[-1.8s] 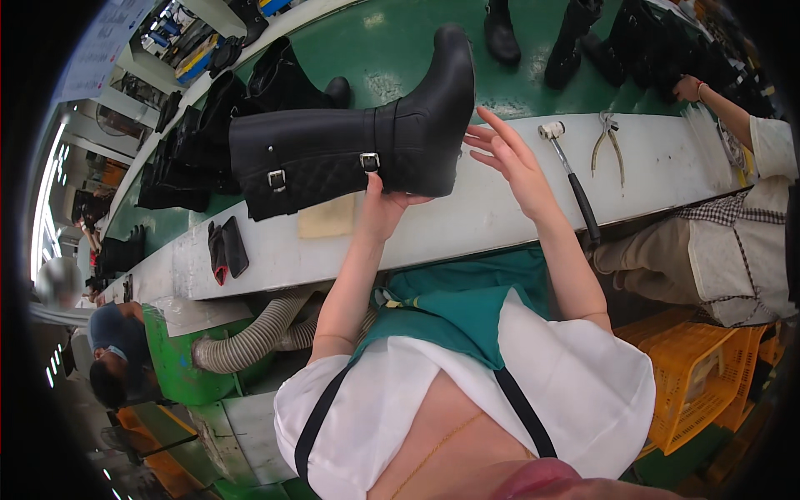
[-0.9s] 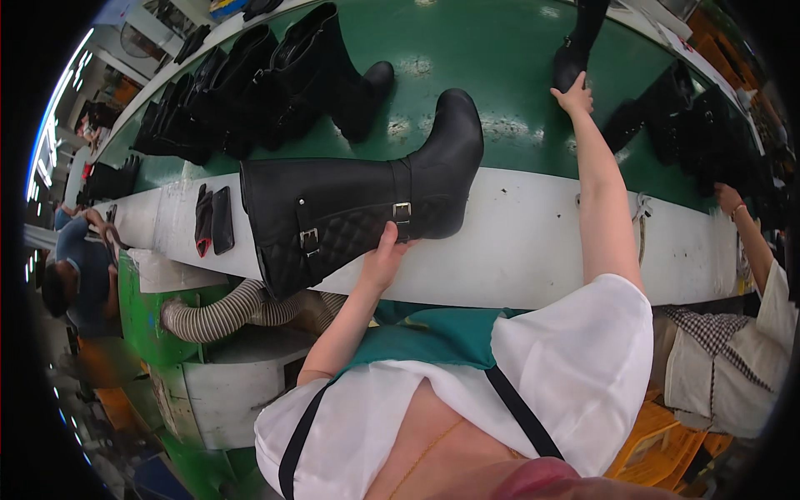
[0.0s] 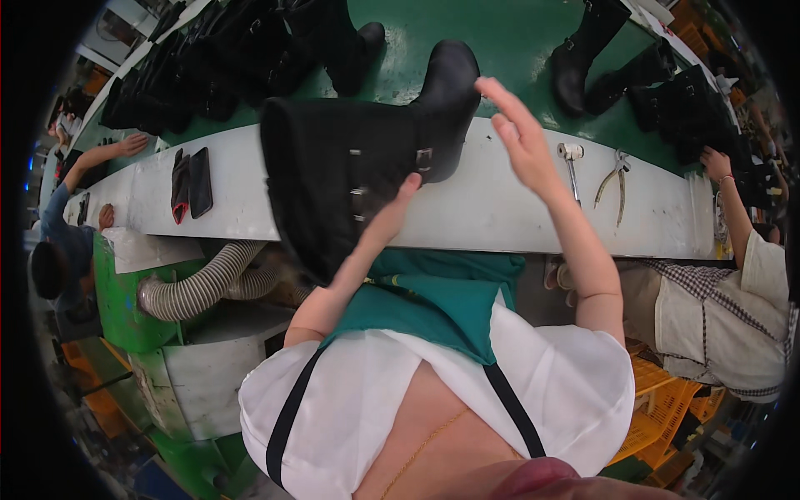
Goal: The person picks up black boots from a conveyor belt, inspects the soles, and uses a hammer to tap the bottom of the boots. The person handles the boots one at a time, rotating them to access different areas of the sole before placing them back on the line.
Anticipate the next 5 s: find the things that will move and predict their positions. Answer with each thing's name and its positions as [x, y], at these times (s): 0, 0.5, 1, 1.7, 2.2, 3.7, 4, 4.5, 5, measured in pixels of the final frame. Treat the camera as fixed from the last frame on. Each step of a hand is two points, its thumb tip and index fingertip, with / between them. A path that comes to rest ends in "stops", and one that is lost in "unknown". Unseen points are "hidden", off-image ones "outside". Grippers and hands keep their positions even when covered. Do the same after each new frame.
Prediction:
black quilted buckle boot: [369, 156] [555, 171] [555, 192] [496, 91] [564, 176] [569, 182] [575, 163] [578, 43] [583, 62]
left hand: [418, 178]/[407, 162] [480, 222]/[476, 168] [468, 186]/[458, 140] [451, 123]/[508, 141] [504, 195]/[477, 124] [478, 100]/[513, 107] [466, 102]/[489, 101] [449, 173]/[453, 149] [451, 200]/[461, 178]
right hand: [493, 118]/[494, 79] [573, 128]/[571, 160] [603, 175]/[596, 203] [520, 34]/[481, 42] [619, 115]/[615, 181] [589, 147]/[591, 169] [585, 115]/[583, 134] [581, 28]/[568, 24] [559, 218]/[540, 201]

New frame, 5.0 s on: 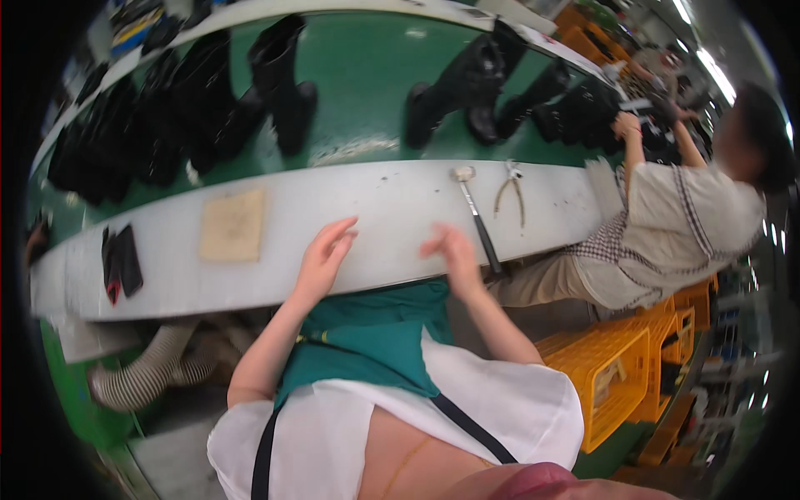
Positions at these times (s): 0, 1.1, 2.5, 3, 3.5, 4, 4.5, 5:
left hand: [348, 244]/[354, 222] [350, 333]/[366, 325] [345, 334]/[359, 328] stops
right hand: [450, 236]/[431, 227] [404, 351]/[393, 339] [396, 353]/[387, 345] [397, 352]/[387, 345] unknown

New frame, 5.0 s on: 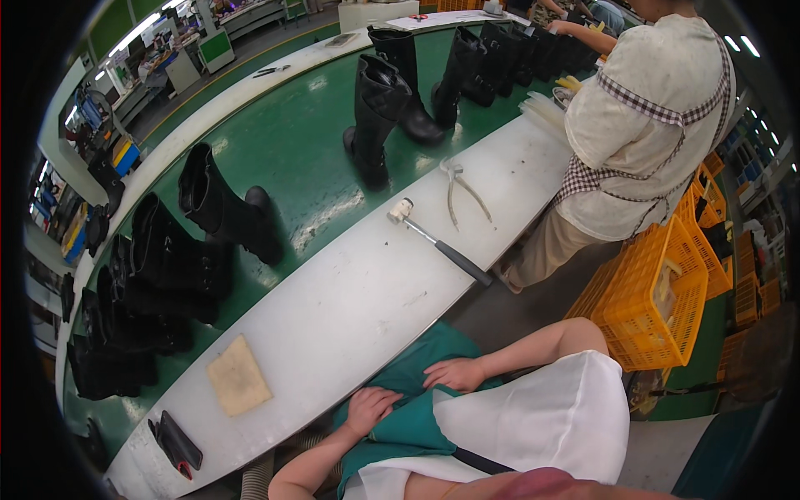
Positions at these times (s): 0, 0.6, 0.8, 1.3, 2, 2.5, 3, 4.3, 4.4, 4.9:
black quilted buckle boot: [230, 207] [230, 207] [230, 207] [230, 207] [230, 207] [230, 207] [281, 170] [380, 288] [394, 298] [400, 298]
left hand: [392, 407]/[400, 396] [398, 401]/[404, 391] [401, 399]/[407, 389] [399, 399]/[407, 389] [385, 380]/[396, 361] [277, 289]/[248, 251] [312, 221]/[257, 188] [378, 325]/[331, 284] [385, 331]/[343, 290] [400, 344]/[361, 308]
right hand: [447, 397]/[437, 394] [457, 391]/[439, 389] [459, 390]/[440, 388] [457, 389]/[440, 387] [454, 389]/[434, 385] [452, 388]/[436, 386] [449, 391]/[433, 390] [346, 247]/[326, 270] [357, 240]/[343, 285] [355, 246]/[357, 293]

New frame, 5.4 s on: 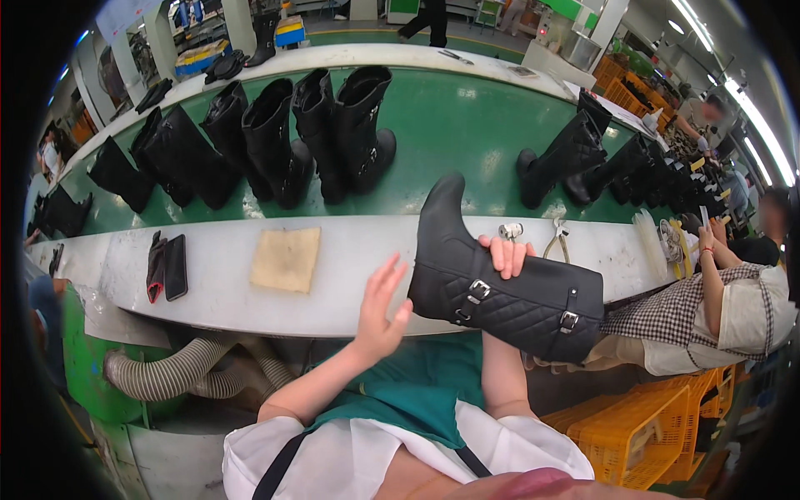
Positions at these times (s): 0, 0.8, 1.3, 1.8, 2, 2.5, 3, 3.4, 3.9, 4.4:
black quilted buckle boot: [500, 285] [479, 284] [500, 242] [419, 199] [444, 201] [467, 184] [446, 201] [479, 217] [441, 288] [496, 302]
hammer with black handle: [512, 235] [512, 235] [512, 235] [512, 235] [512, 235] [512, 235] [512, 235] [512, 235] [512, 235] [540, 264]
left hand: [407, 302]/[404, 263] [409, 283]/[424, 261] [404, 251]/[432, 257] [402, 226]/[443, 233] [412, 230]/[438, 233] [420, 210]/[432, 189] [419, 212]/[427, 185] [417, 216]/[425, 198] [388, 247]/[388, 235] [477, 311]/[493, 270]
right hand: [528, 242]/[520, 274] [547, 257]/[534, 284] [494, 193]/[471, 200] [463, 189]/[446, 172] [477, 220]/[466, 190] [519, 213]/[495, 196] [511, 220]/[487, 199] [532, 238]/[508, 219] [528, 298]/[537, 276] [549, 285]/[551, 274]

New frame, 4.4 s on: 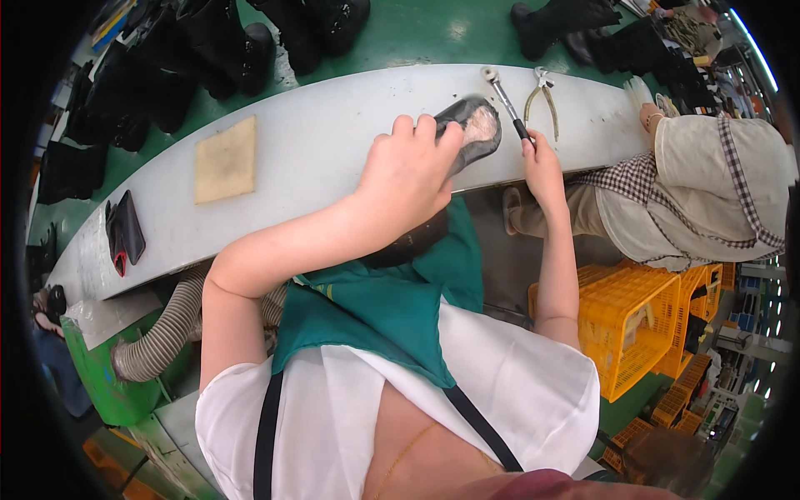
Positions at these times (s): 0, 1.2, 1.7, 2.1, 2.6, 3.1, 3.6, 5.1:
black quilted buckle boot: [559, 22] [559, 22] [559, 22] [559, 22] [559, 22] [559, 22] hidden [467, 95]
black quilted buckle boot: [444, 169] [435, 184] [430, 196] [421, 188] [367, 175] [477, 115] [516, 3] outside
hammer with black handle: [515, 119] [538, 164] [514, 180] [513, 168] [518, 127] [510, 126] stops
left hand: [435, 179]/[448, 126] [441, 181]/[431, 130] [435, 185]/[428, 133] [425, 186]/[416, 128] [325, 116]/[330, 118] [396, 117]/[414, 125] [313, 189]/[316, 165] [326, 137]/[352, 120]
right hand: [528, 144]/[530, 131] [549, 210]/[557, 171] [530, 217]/[524, 183] [525, 205]/[519, 175] [515, 153]/[509, 131] [489, 127]/[471, 112] outside [495, 124]/[469, 104]

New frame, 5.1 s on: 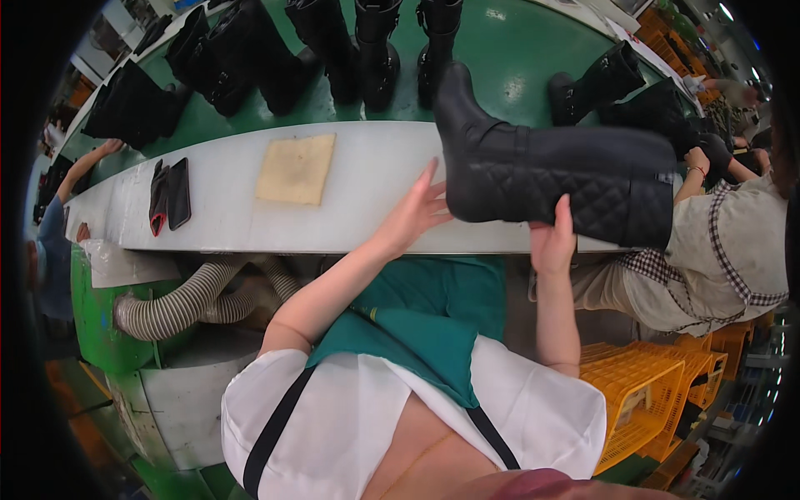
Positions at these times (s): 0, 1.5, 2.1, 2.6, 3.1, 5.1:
black quilted buckle boot: [550, 169] [455, 108] [527, 132] [531, 139] [532, 145] [521, 245]
left hand: [421, 172]/[439, 163] [415, 134]/[462, 149] [464, 145]/[478, 127] [482, 193]/[492, 139] [467, 162]/[488, 142] [469, 293]/[469, 214]
right hand: [562, 197]/[542, 175] [535, 200]/[529, 140] [571, 176]/[542, 151] [575, 178]/[547, 151] [579, 177]/[553, 153] [554, 262]/[542, 227]

